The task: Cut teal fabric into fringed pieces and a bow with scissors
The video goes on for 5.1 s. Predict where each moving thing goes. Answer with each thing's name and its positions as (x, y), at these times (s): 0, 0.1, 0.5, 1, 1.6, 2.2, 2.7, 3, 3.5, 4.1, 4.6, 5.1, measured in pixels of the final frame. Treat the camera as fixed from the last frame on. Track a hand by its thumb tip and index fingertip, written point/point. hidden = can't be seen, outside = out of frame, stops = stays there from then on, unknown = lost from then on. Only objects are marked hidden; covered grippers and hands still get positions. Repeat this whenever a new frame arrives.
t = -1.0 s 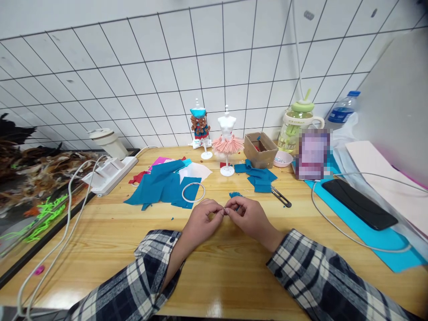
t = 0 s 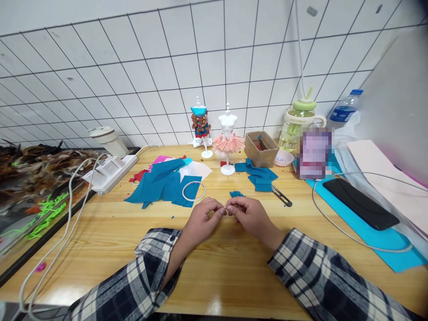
teal fringed fabric piece: (235, 194) (235, 194) (235, 194) (235, 194) (235, 194) (235, 194) (235, 194) (235, 194) (235, 194) (235, 194) (235, 194) (236, 203)
left hand: (225, 209)/(225, 216) (224, 209)/(224, 216) (221, 208)/(224, 216) (222, 209)/(226, 215) (221, 214)/(226, 220) (220, 209)/(225, 215) (219, 208)/(225, 212) (217, 207)/(224, 210) (219, 207)/(224, 211) (222, 208)/(228, 207) (227, 213)/(229, 210) (225, 206)/(221, 213)
right hand: (229, 208)/(226, 212) (229, 209)/(225, 213) (228, 210)/(224, 211) (228, 209)/(225, 210) (229, 212)/(229, 214) (260, 150)/(260, 151) (267, 146)/(262, 142) (232, 194)/(229, 194) (222, 205)/(222, 205) (228, 203)/(223, 202) (228, 200)/(228, 205) (240, 197)/(240, 170)

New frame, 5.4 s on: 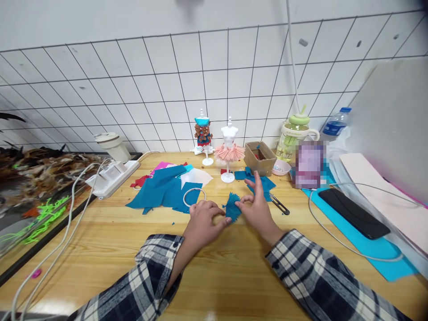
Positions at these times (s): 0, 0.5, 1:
left hand: (230, 217)/(226, 215) (224, 209)/(223, 203) (222, 213)/(225, 213)
right hand: (238, 202)/(255, 173) (236, 203)/(257, 181) (227, 220)/(228, 207)

